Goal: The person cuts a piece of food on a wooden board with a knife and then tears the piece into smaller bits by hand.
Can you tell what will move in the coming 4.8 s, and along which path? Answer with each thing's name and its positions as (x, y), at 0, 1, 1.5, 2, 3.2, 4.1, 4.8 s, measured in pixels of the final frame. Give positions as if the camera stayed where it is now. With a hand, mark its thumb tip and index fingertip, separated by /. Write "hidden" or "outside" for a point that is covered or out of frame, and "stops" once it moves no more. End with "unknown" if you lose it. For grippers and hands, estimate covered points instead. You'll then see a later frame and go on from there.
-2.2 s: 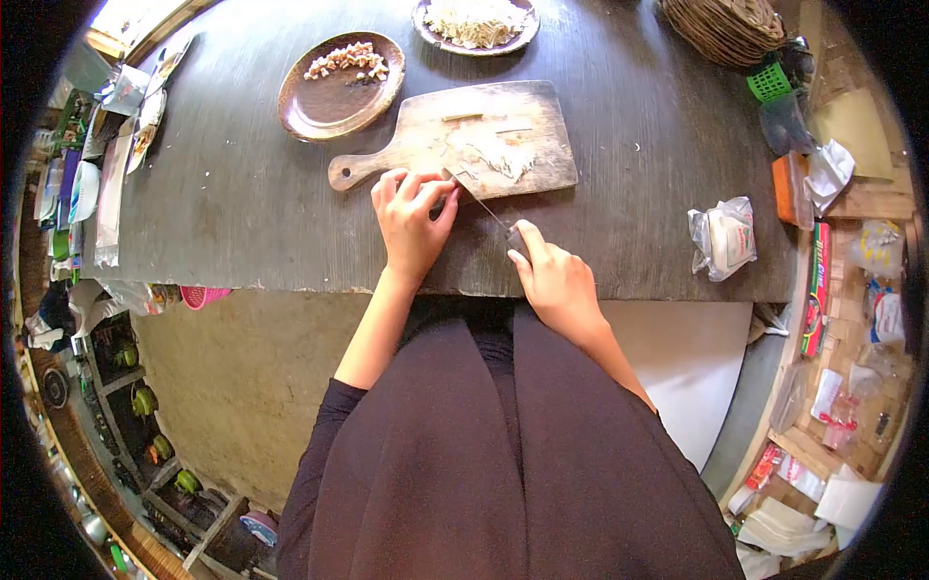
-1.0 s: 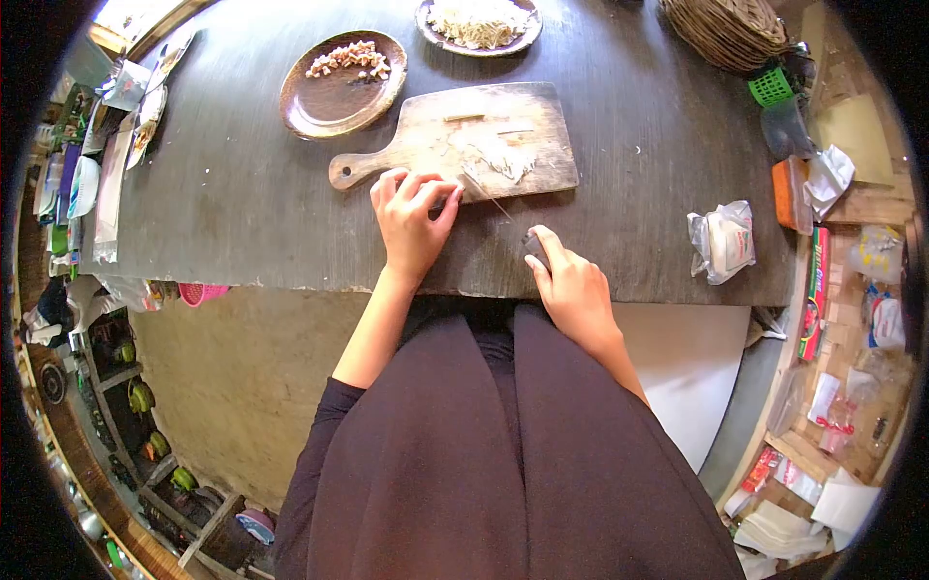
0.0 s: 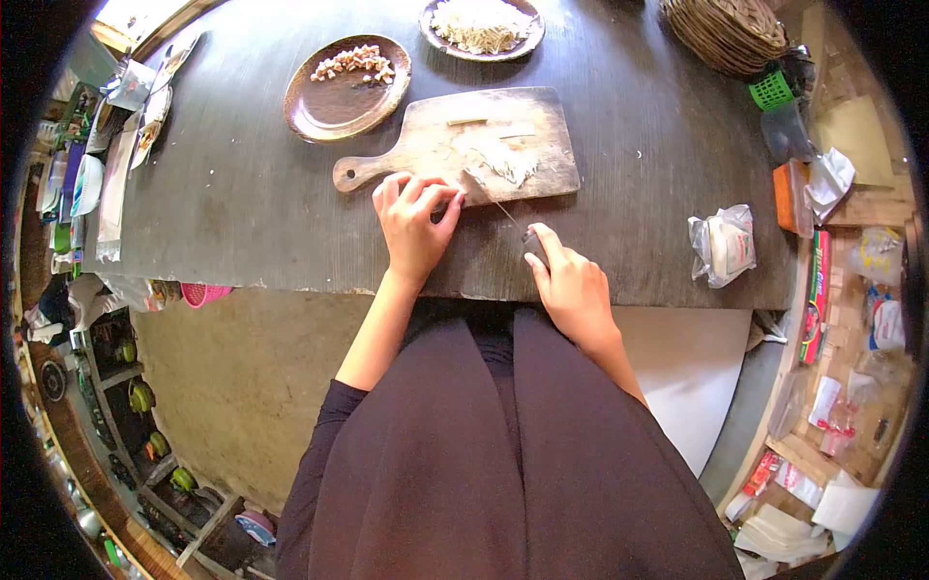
dark-handled kitchen knife: (517, 225) (510, 235) (498, 224) (509, 235) (500, 229) (508, 235) (508, 234)
right hand: (529, 259)/(536, 229) (525, 268)/(531, 238) (510, 255)/(517, 223) (523, 267)/(528, 237) (510, 259)/(516, 226) (522, 267)/(526, 232) (522, 266)/(525, 231)

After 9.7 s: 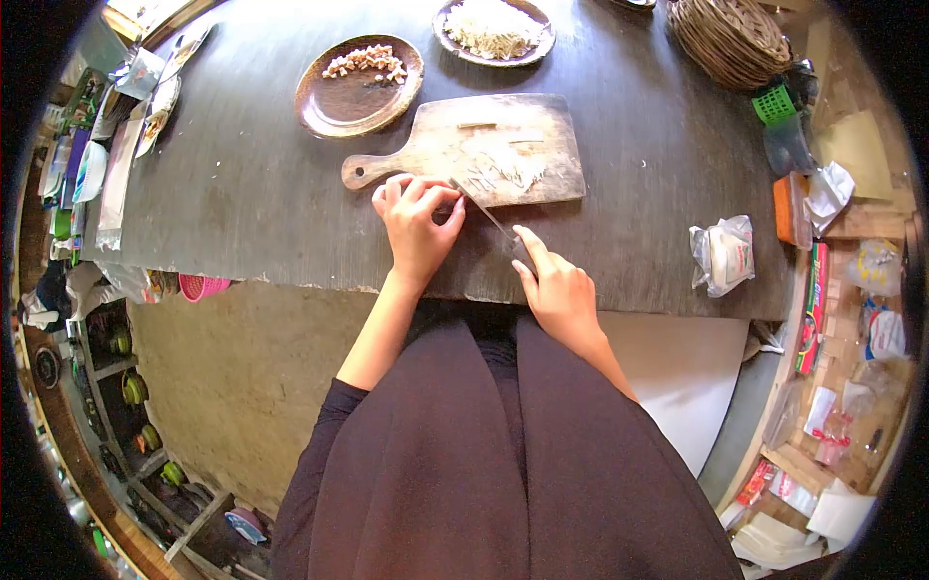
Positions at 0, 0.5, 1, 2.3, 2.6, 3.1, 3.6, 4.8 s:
left hand: (460, 202)/(454, 201) (457, 202)/(453, 200) (458, 201)/(452, 199) (456, 210)/(455, 203) (455, 217)/(456, 201) (453, 220)/(453, 203) (453, 222)/(454, 203) (459, 228)/(459, 201)

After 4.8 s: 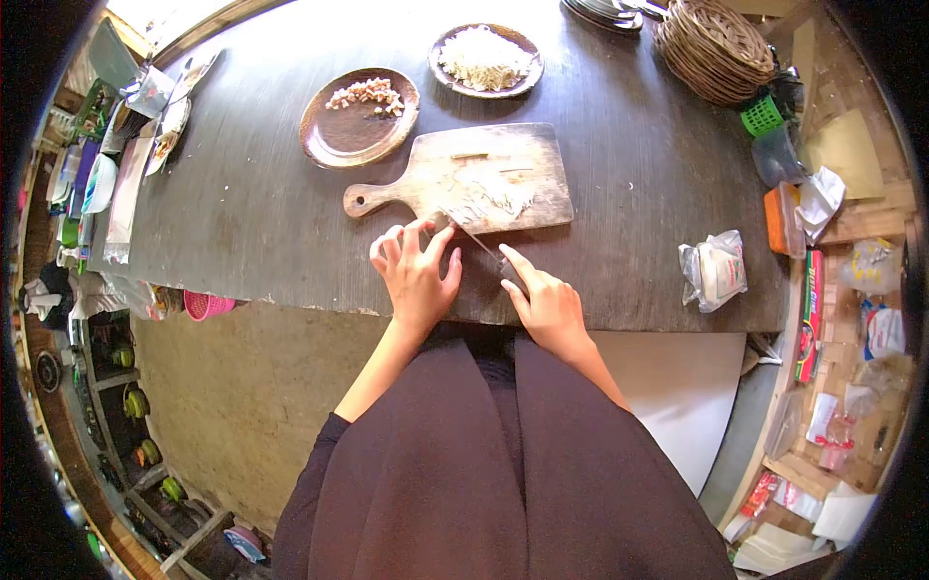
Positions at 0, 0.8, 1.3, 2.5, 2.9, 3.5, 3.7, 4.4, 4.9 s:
right hand: (506, 284)/(507, 243) (511, 280)/(513, 241) (518, 288)/(518, 253) (517, 289)/(517, 258) (524, 289)/(523, 256) (505, 279)/(506, 245) (510, 283)/(511, 249) (503, 280)/(504, 245) (522, 285)/(523, 245)

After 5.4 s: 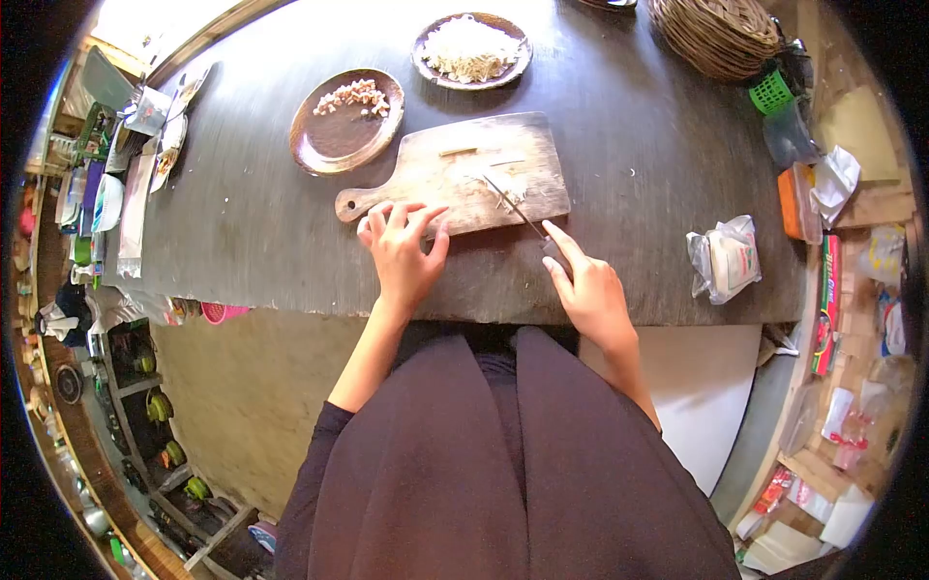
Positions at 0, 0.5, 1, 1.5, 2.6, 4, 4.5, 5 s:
dark-handled kitchen knife: (539, 233) (563, 222) stops
thin pale food strip: (507, 162) (507, 162) (506, 153) (502, 150) (557, 246) (469, 272) (450, 266) (422, 275)
left hand: (441, 227)/(442, 209) (491, 172)/(491, 154) (497, 154)/(490, 144) (488, 156)/(483, 151) (535, 251)/(536, 250) (450, 280)/(452, 268) (434, 282)/(430, 267) (406, 283)/(395, 270)
right hand: (548, 262)/(550, 224) (582, 255)/(590, 227) (584, 257)/(605, 246) (574, 256)/(596, 245) (554, 255)/(564, 248) (471, 265)/(472, 257) (449, 269)/(447, 261) (413, 280)/(412, 272)

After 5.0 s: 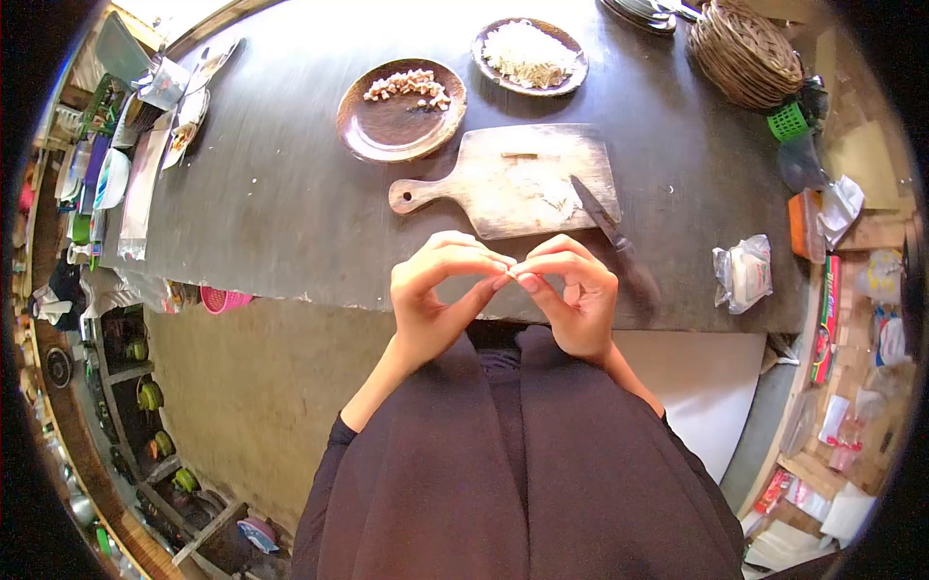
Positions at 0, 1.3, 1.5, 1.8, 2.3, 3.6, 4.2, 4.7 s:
thin pale food strip: (511, 273) (405, 242) (399, 244) (390, 248) (404, 247) (536, 250) (557, 246) (581, 248)
left hand: (502, 280)/(499, 266) (396, 250)/(394, 238) (394, 253)/(391, 244) unknown
right hand: (513, 277)/(515, 269) (413, 253)/(409, 243) (400, 254)/(400, 242) (392, 258)/(393, 247) (407, 254)/(406, 244) (541, 257)/(541, 247) (565, 253)/(564, 242) (587, 254)/(587, 244)

